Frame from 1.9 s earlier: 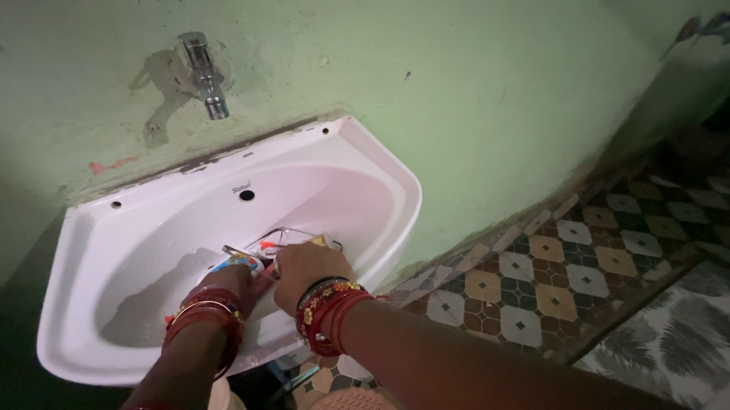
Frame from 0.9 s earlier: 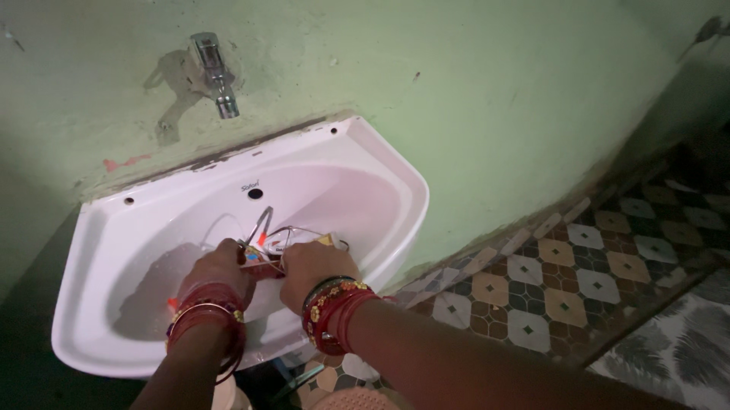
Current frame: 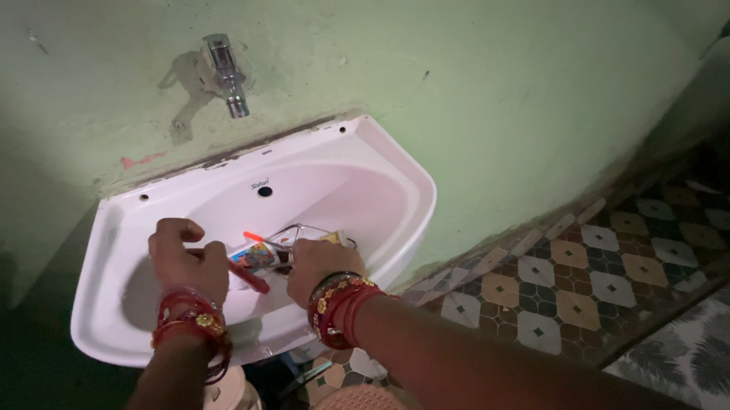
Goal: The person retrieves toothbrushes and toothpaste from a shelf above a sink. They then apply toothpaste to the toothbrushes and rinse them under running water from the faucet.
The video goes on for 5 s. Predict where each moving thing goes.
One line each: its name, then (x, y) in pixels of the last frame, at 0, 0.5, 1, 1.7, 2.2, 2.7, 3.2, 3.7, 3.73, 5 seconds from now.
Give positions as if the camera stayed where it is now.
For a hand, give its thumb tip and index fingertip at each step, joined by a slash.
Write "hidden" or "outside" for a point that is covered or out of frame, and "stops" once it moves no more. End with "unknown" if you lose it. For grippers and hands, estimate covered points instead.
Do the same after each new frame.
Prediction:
red toothpaste tube: (237, 271) (226, 262) (288, 227) (309, 191) (288, 201) (294, 198) (291, 188) (290, 192) (290, 193) (301, 206)
small bottle with yellow label: (330, 239) (330, 239) (330, 239) (330, 239) (330, 239) (330, 239) hidden hidden hidden (274, 226)
metal wire tongue cleaners: (291, 236) (272, 212) stops
left hand: (212, 249)/(196, 233) (201, 247)/(186, 241) (235, 243)/(227, 243) (224, 251)/(224, 241) (223, 260)/(220, 247) (252, 259)/(249, 251) (303, 259)/(302, 247) (304, 256)/(301, 239) (303, 253)/(298, 237) (253, 223)/(259, 233)
right hand: (299, 277)/(306, 265) (241, 293)/(259, 268) (245, 244)/(258, 235) (295, 249)/(300, 220) (289, 258)/(290, 216) (288, 248)/(293, 211) (295, 242)/(303, 201) (290, 234)/(312, 188) (291, 236)/(312, 189) (300, 240)/(311, 216)

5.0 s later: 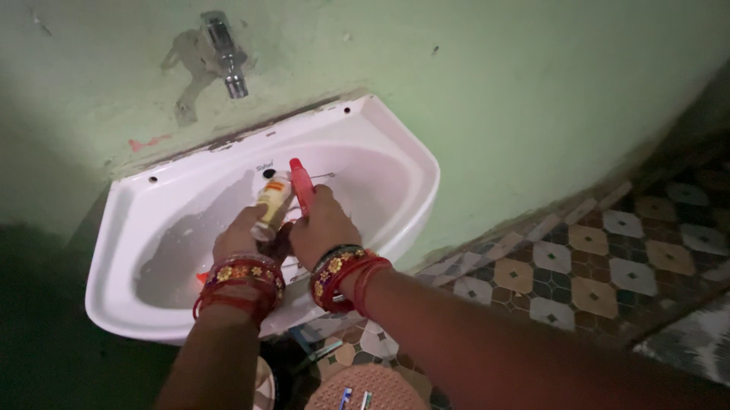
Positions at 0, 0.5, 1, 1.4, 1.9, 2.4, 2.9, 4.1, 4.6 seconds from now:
red toothpaste tube: (302, 187) (312, 181) (305, 181) (303, 185) (296, 186) (304, 178) (312, 165) (329, 159) (359, 142)
small bottle with yellow label: (271, 205) (289, 196) (289, 194) (285, 201) (277, 201) (284, 196) (295, 188) (318, 176) (343, 153)
left hand: (255, 203)/(263, 214) (278, 204)/(293, 210) (262, 218)/(274, 219) (225, 273)/(217, 259) (252, 284)/(251, 274) (248, 267)/(233, 267) (241, 265)/(241, 254) (247, 282)/(241, 262) (327, 253)/(327, 227)
right hand: (302, 221)/(313, 196) (294, 204)/(317, 194) (280, 213)/(314, 197) (279, 220)/(315, 204) (276, 227)/(312, 203) (280, 217)/(318, 197) (294, 205)/(328, 179) (308, 198)/(345, 170) (327, 167)/(360, 154)

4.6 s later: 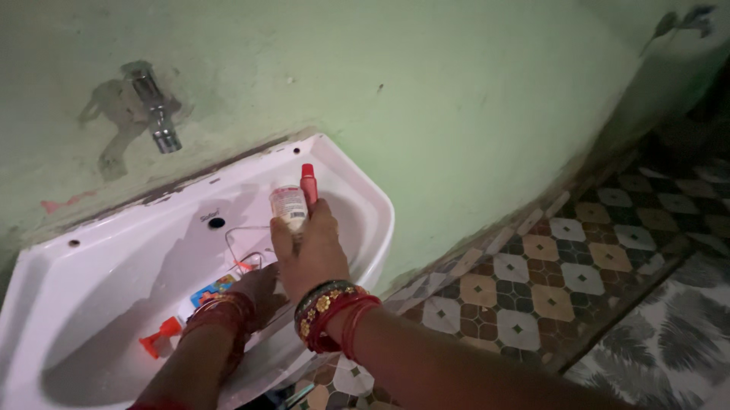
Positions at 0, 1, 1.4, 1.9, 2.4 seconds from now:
red toothpaste tube: (309, 189) (318, 185) (308, 184) (294, 186) (293, 189)
small bottle with yellow label: (290, 210) (297, 204) (289, 206) (277, 210) (275, 213)
white pump bottle with blue label and orange pump: (206, 297) (206, 297) (206, 297) (206, 297) (239, 298)
left hand: (287, 300)/(286, 270) (284, 296)/(284, 281) (300, 299)/(297, 284) (264, 280)/(259, 262) (259, 324)/(231, 292)

